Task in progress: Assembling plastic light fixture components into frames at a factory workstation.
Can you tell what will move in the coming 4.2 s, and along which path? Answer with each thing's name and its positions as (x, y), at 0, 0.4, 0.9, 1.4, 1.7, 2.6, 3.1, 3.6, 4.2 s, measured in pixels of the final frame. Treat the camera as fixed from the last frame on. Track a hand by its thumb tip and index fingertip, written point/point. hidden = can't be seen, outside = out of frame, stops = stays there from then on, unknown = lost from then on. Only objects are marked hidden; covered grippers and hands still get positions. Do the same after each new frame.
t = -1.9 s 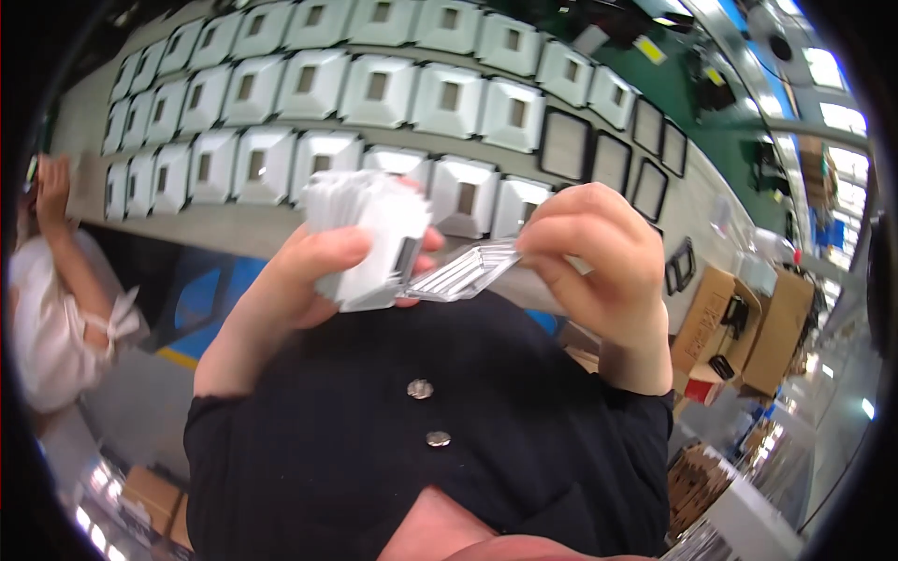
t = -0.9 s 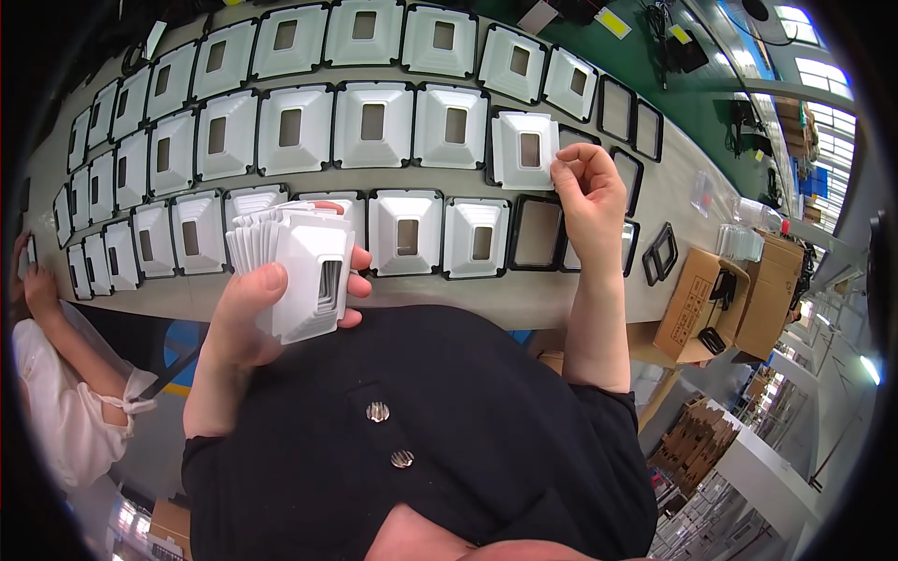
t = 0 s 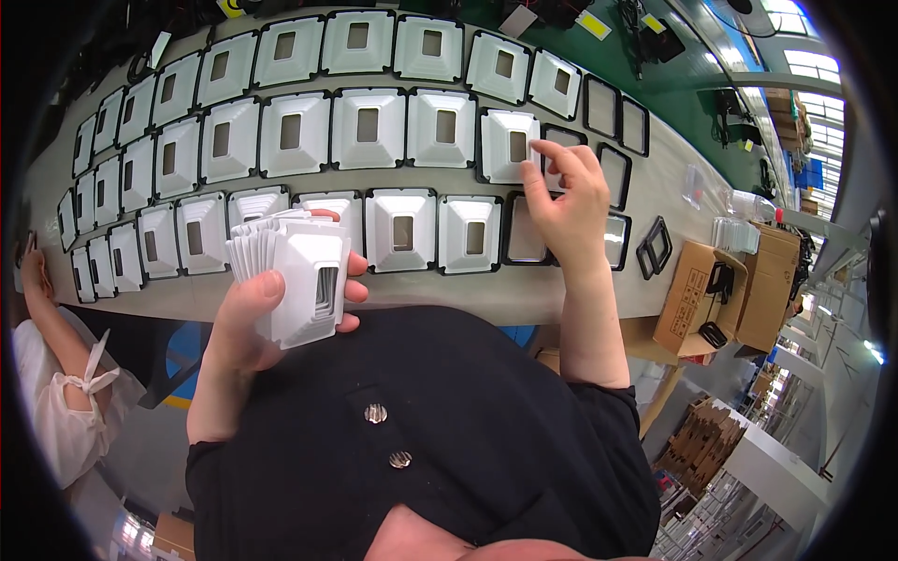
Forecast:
stack of white plastic reflectors: (292, 276) (290, 283) (285, 266) (290, 246) (289, 243) (291, 316) (289, 339) (296, 343) (275, 333)
left hand: (273, 267)/(326, 217) (269, 277)/(324, 220) (265, 254)/(319, 212) (273, 233)/(322, 201) (272, 231)/(320, 200) (274, 320)/(347, 261) (276, 333)/(339, 285) (288, 334)/(352, 291) (283, 342)/(310, 252)
right hand: (530, 167)/(539, 147) (506, 170)/(529, 125) (524, 169)/(532, 149) (524, 172)/(533, 167) (519, 169)/(530, 164) (357, 322)/(293, 284) (350, 356)/(299, 304) (365, 359)/(316, 315) (368, 361)/(299, 371)

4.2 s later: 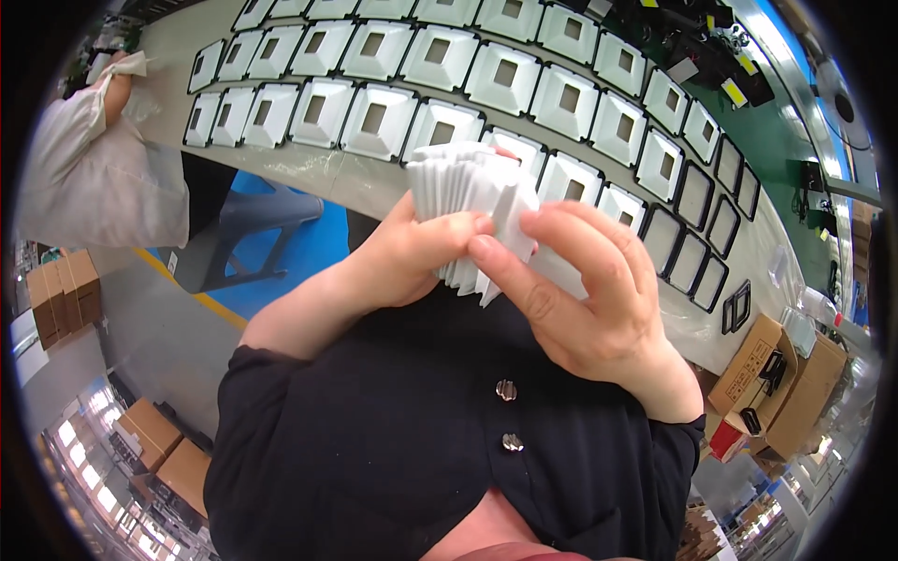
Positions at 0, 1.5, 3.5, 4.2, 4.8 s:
stack of white plastic reflectors: (463, 210) (486, 190) (470, 191) (526, 164) (526, 149)
white plastic reflector: (508, 231) (645, 237) (664, 238) stops
white plastic reflector: hidden hidden (502, 207) (700, 204) (693, 195)
left hand: (481, 216)/(513, 163) (494, 197)/(515, 134) (467, 195)/(507, 137) (542, 150)/(538, 135) (547, 140)/(531, 127)
right hand: (536, 275)/(495, 243) (615, 271)/(655, 265) (514, 259)/(524, 228) (703, 226)/(707, 224) (696, 220)/(701, 215)

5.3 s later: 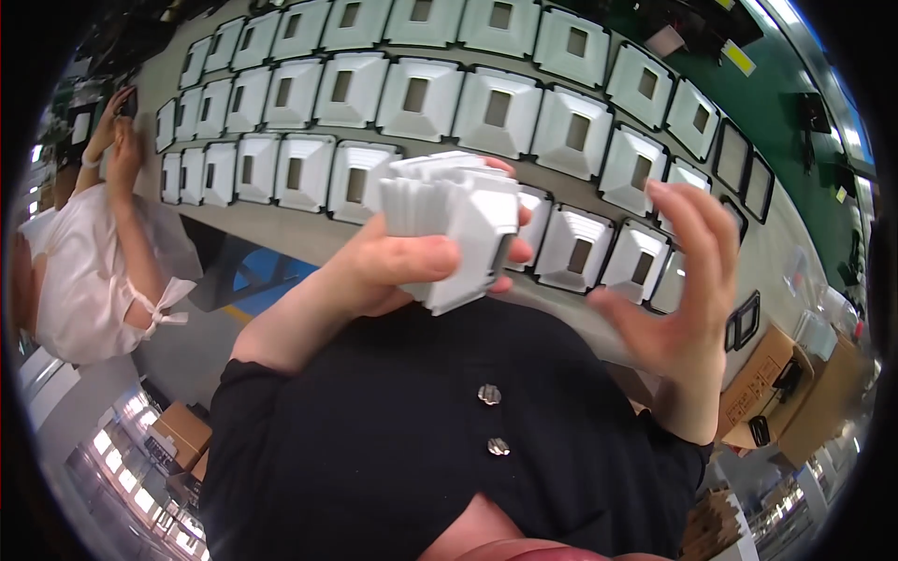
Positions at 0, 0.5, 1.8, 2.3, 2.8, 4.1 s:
stack of white plastic reflectors: (452, 229) (383, 286) (452, 210) (442, 202) (431, 194) (509, 276)
white plastic reflector: hidden (432, 317) (733, 164) (724, 153) (717, 136) (734, 164)
left hand: (450, 252)/(502, 171) (396, 326)/(467, 245) (458, 230)/(489, 167) unknown
right hand: (608, 281)/(645, 193) (443, 357)/(415, 248) (743, 183)/(744, 181) (736, 170)/(736, 167) (727, 158)/(729, 154) (524, 340)/(584, 271)

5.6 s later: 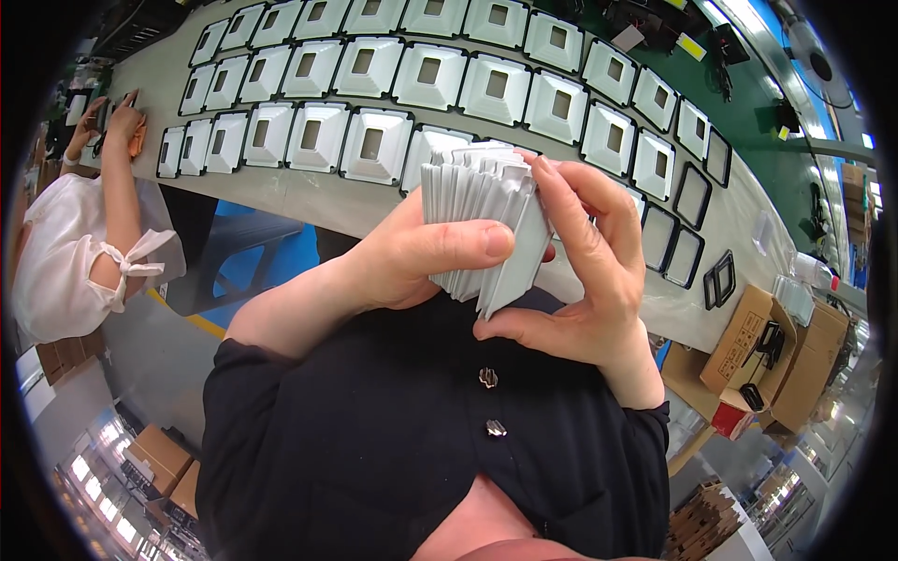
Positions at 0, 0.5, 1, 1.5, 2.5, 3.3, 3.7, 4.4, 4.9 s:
stack of white plastic reflectors: (480, 222) (477, 219) (474, 224) (467, 226) (465, 215) (457, 216) (462, 217) (487, 166) (548, 217)
white plastic reflector: hidden hidden hidden hidden hidden hidden (540, 253) (700, 214) (665, 197)
left hand: (515, 232)/(547, 198) (501, 226)/(546, 197) (504, 225)/(548, 184) (490, 226)/(546, 203) (503, 278)/(506, 150) (484, 252)/(498, 151) (465, 212)/(499, 165) (503, 150)/(502, 134) (547, 273)/(573, 188)
right hand: (486, 312)/(534, 169) (483, 320)/(529, 172) (484, 314)/(500, 209) (495, 319)/(517, 206) (507, 254)/(523, 190) (517, 241)/(548, 178) (584, 287)/(564, 260) (723, 219)/(725, 208) (688, 224)/(701, 201)

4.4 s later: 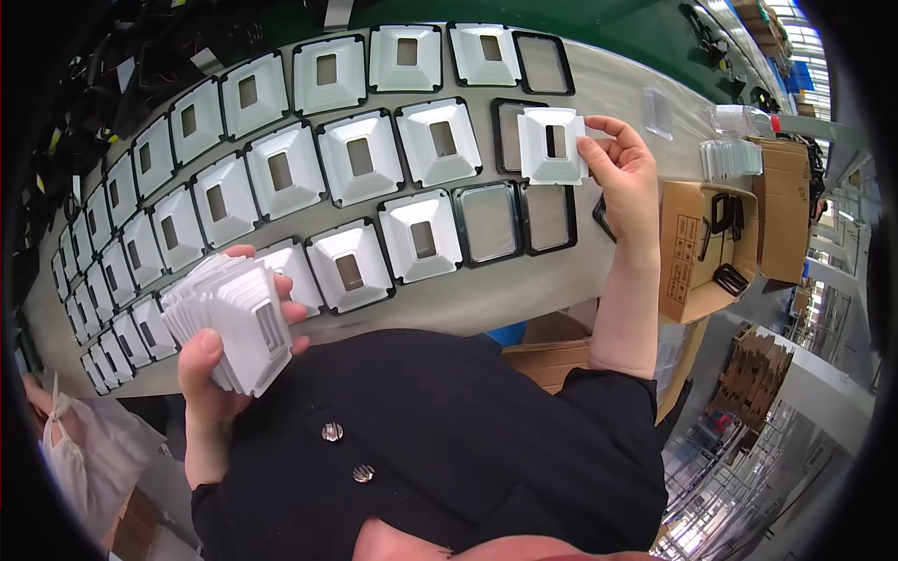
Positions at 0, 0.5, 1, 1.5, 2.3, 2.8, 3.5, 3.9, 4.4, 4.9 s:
stack of white plastic reflectors: (232, 323) (277, 367) (311, 428) (255, 369) (236, 335) (250, 371) (253, 363) (313, 393) (296, 394) (264, 352)
white plastic reflector: (553, 144) (454, 190) (387, 351) (567, 70) (539, 66) stops
white plastic reflector: hidden hidden hidden hidden hidden hidden (454, 228) (339, 253) (494, 167) (524, 142)
left hand: (211, 333)/(248, 250) (289, 437)/(313, 283) (304, 474)/(353, 378) (257, 431)/(301, 303) (228, 376)/(271, 265) (237, 381)/(289, 304) (219, 372)/(298, 289) (335, 462)/(349, 314) (320, 461)/(328, 306) (283, 407)/(289, 266)
right hand: (582, 139)/(583, 119) (493, 215)/(505, 165) (424, 322)/(396, 288) (596, 78)/(595, 67) (566, 71)/(568, 56) (327, 338)/(240, 361) (488, 218)/(481, 209) (433, 265)/(427, 249) (506, 188)/(519, 190) (533, 148)/(549, 149)

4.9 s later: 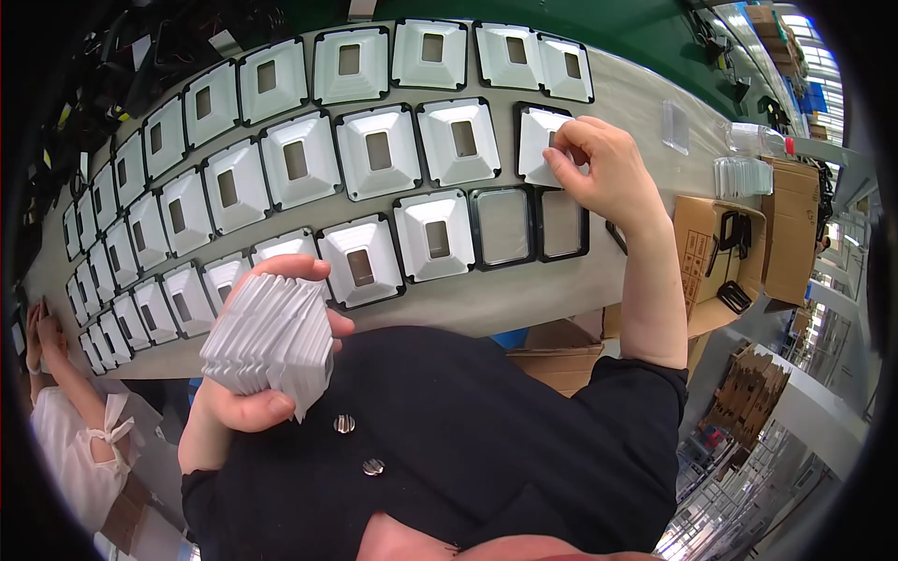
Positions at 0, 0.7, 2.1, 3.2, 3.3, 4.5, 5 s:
stack of white plastic reflectors: (271, 342) (259, 339) (257, 343) (260, 343) (258, 342) (267, 365) (260, 341)
white plastic reflector: hidden hidden (571, 229) (501, 228) (500, 227) (488, 237) (488, 237)
white plastic reflector: hidden hidden hidden hidden hidden (440, 295) (552, 221)
left hand: (288, 400)/(301, 254) (270, 395)/(288, 248) (227, 349)/(297, 263) (229, 355)/(297, 261) (227, 355)/(295, 262) (265, 395)/(304, 276) (254, 369)/(292, 259)
right hand: (554, 153)/(569, 154) (544, 144)/(554, 142) (597, 191)/(583, 188) (523, 248)/(526, 225) (521, 248)/(525, 225) (438, 337)/(451, 229) (568, 251)/(557, 197)

